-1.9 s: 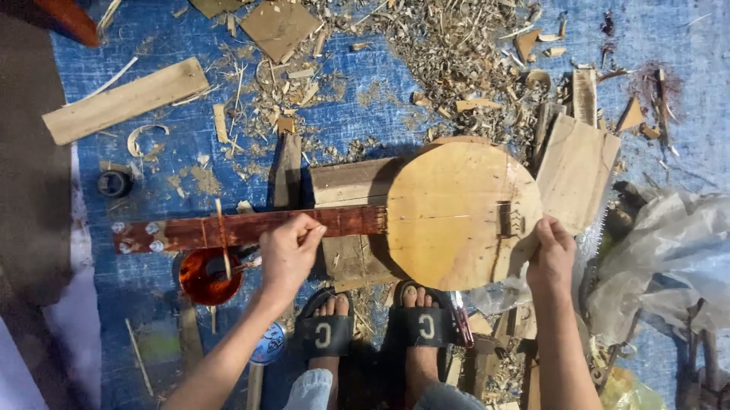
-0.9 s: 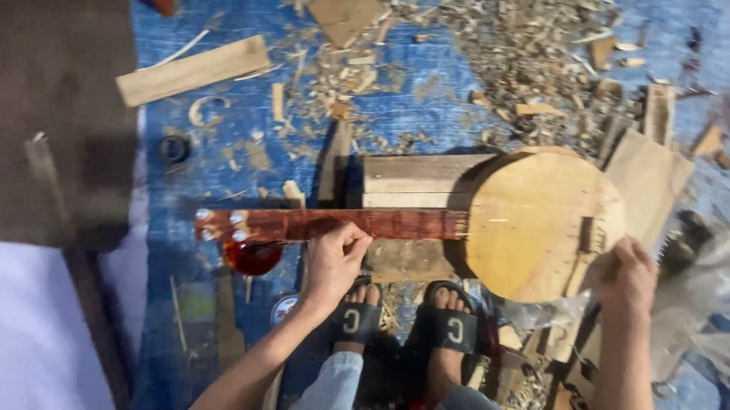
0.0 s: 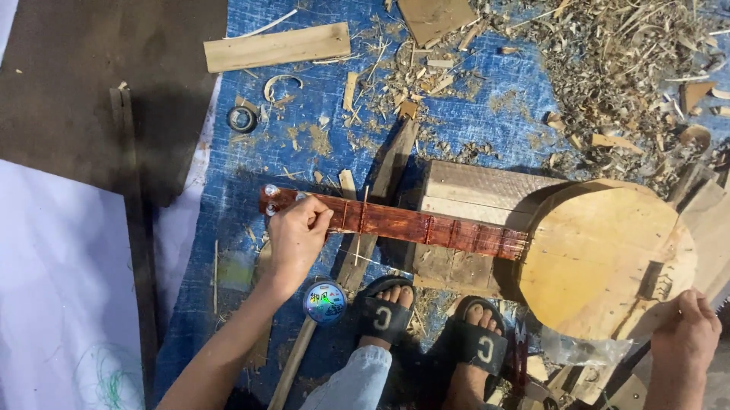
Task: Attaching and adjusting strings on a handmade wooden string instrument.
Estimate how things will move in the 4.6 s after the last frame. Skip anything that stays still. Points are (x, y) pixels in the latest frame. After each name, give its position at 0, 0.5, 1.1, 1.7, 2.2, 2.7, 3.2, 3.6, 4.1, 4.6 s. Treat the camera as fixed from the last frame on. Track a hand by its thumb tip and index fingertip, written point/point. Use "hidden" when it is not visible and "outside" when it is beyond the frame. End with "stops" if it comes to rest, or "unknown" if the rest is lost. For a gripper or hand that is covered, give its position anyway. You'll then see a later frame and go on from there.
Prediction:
handmade wooden banjo with red neck: (509, 243) (509, 241) (507, 244) (559, 263) (559, 266) (579, 266) (576, 275) (575, 276) (578, 273) (586, 273)
left hand: (325, 212)/(323, 213) (322, 205)/(318, 210) (319, 201)/(315, 208) (371, 220)/(369, 225) (397, 220)/(395, 229) (403, 214)/(404, 222) (413, 211)/(413, 218) (407, 213)/(408, 218) (404, 218)/(407, 224) (402, 225)/(405, 230)
right hand: (690, 297)/(685, 295) (694, 295)/(689, 299) (694, 301)/(685, 302) outside (696, 331)/(696, 334) (677, 326)/(688, 313) (601, 319)/(605, 294) (584, 300)/(591, 281) (590, 302)/(607, 286) (617, 285)/(624, 279)

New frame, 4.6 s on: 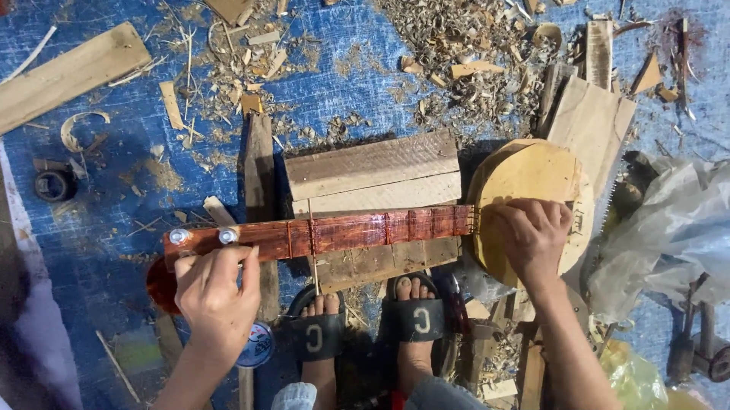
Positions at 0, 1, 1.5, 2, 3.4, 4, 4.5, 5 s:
handmade wooden banjo with red neck: (452, 221) (452, 216) (459, 212) (458, 208) (474, 205) (461, 204) (465, 203) (479, 202)
left hand: (246, 251)/(247, 258) (249, 259)/(248, 261) (251, 286)/(247, 288) (268, 259)/(243, 230) (450, 197)/(456, 197) (411, 235)/(409, 233) (455, 207)/(454, 204) (457, 200)/(465, 194)
right hand: (493, 211)/(497, 204) (497, 198)/(499, 199) (418, 235)/(421, 226) (428, 245)/(420, 232) (415, 247)/(411, 248) (424, 240)/(418, 238) (410, 235)/(410, 236) (408, 237)/(405, 231)

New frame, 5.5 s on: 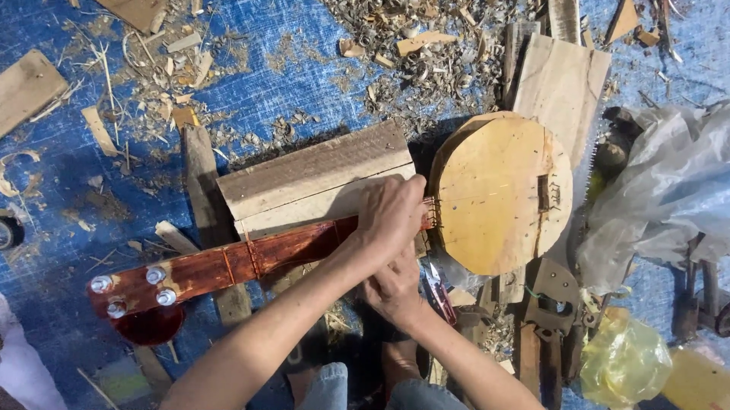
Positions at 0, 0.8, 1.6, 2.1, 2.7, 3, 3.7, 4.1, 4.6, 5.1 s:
handmade wooden banjo with red neck: (429, 213) (410, 217) (409, 219) (407, 221) (386, 228) (377, 234) (381, 233) (382, 230) (373, 235) (371, 237)
left hand: (419, 198)/(415, 203) (318, 252)/(328, 242) (261, 267)/(263, 258) (233, 283)/(229, 275) (175, 296)/(169, 292) (139, 303)/(136, 307) (139, 293)/(132, 300) (129, 299)/(124, 302) (136, 288)/(138, 301) (134, 285)/(136, 298)
right hand: (363, 267)/(355, 258) (373, 300)/(361, 290) (365, 301)/(353, 294) (363, 295)/(348, 288) (361, 305)/(348, 286) (363, 300)/(351, 281) (359, 298)/(346, 282) (362, 296)/(347, 283) (293, 256)/(267, 249) (275, 261)/(249, 256)

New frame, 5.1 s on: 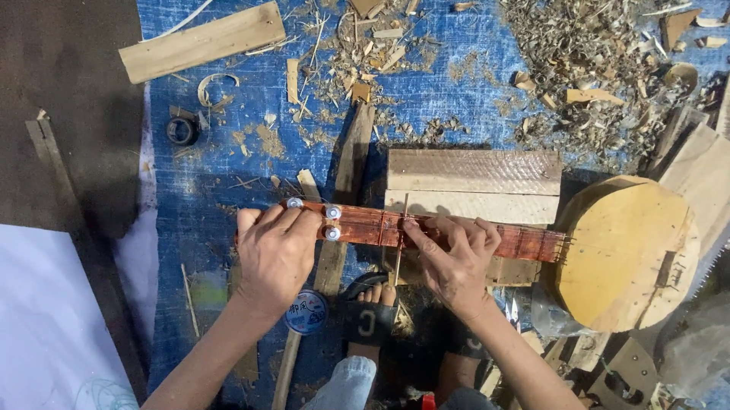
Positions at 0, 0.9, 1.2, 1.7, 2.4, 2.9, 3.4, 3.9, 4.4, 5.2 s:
left hand: (319, 216)/(317, 227) (317, 218)/(320, 231) (316, 221)/(321, 228) (318, 219)/(321, 227) (292, 217)/(293, 226) (285, 197)/(281, 199) (290, 190)/(288, 195) (281, 226)/(285, 229) (274, 230)/(272, 229) (274, 276)/(276, 268)
right hand: (421, 239)/(402, 227) (422, 231)/(414, 234) (429, 238)/(411, 230) (405, 244)/(393, 237) (394, 224)/(396, 227) (395, 223)/(397, 226) (391, 222)/(393, 226) (387, 230)/(391, 233) (388, 239)/(391, 241) (396, 264)/(398, 252)

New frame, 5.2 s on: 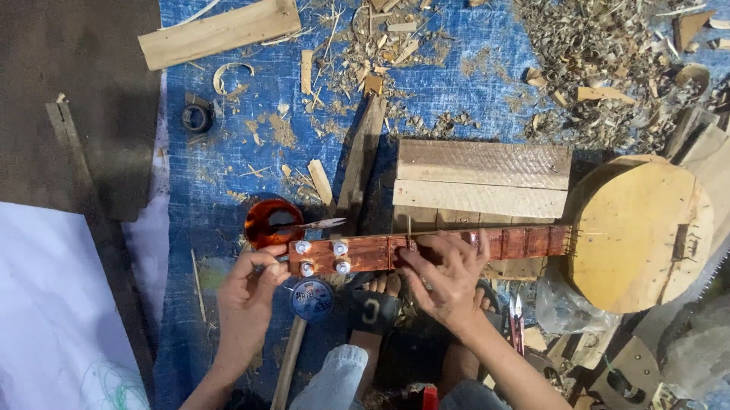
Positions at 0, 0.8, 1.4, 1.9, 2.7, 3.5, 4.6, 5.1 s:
handmade wooden banjo with red neck: (544, 240) (542, 232) (557, 231) (571, 233) (579, 237) stops
left hand: (280, 274)/(282, 266) (265, 246)/(270, 244) (278, 234)/(276, 234) (293, 231)/(294, 227) (293, 237)/(296, 234) stops
right hand: (401, 264)/(404, 253) (468, 284)/(468, 278) (492, 270)/(494, 248) (626, 247)/(626, 245) (610, 227)/(611, 224) (614, 229)/(617, 228) (591, 246)/(611, 227) (589, 250)/(614, 229)

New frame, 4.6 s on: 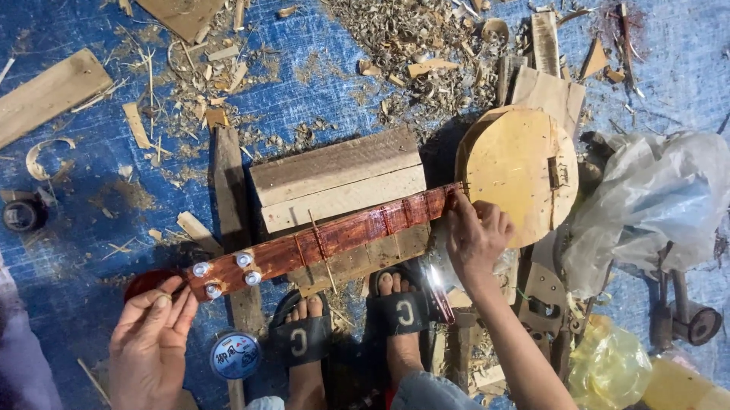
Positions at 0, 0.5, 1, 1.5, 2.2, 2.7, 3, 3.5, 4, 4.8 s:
handmade wooden banjo with red neck: (436, 203) (436, 203) (438, 201) (437, 203) (437, 203) (433, 207) (421, 216) (416, 221) (420, 217) (427, 215)
left hand: (161, 303)/(161, 300) (160, 304)/(162, 301) (158, 301)/(157, 299) (157, 303)/(157, 300) (161, 302)/(159, 296) (163, 296)/(168, 290) (171, 307)/(177, 295) (215, 301)/(205, 295) (220, 275)/(232, 263) (184, 285)/(192, 282)
right hand: (452, 208)/(459, 187) (453, 211)/(461, 187) (432, 238)/(440, 217) (442, 207)/(451, 190) (428, 247)/(433, 231) (423, 251)/(418, 235) (410, 260)/(404, 243) (394, 259)/(388, 244) (393, 262)/(384, 246) (384, 266)/(374, 255)

